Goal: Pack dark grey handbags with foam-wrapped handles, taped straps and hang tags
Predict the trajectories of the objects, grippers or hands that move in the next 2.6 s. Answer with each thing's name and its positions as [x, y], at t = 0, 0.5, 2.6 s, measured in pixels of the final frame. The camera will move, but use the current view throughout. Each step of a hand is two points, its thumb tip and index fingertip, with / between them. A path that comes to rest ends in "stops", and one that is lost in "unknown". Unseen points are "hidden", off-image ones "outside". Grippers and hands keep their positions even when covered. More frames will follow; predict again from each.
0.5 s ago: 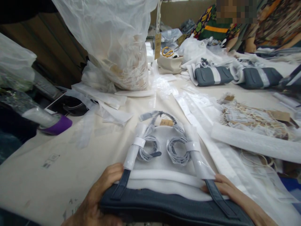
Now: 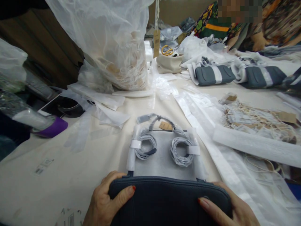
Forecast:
dark grey handbag with foam-wrapped handles: [168, 188] [165, 178] [155, 161]
left hand: [134, 185]/[127, 182] [137, 167]/[128, 163] [161, 134]/[160, 138]

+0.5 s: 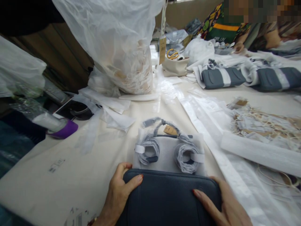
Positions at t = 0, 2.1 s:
dark grey handbag with foam-wrapped handles: [169, 185] [159, 167]
left hand: [141, 173]/[133, 167] [165, 138]/[164, 143]
right hand: [201, 190]/[209, 173] outside

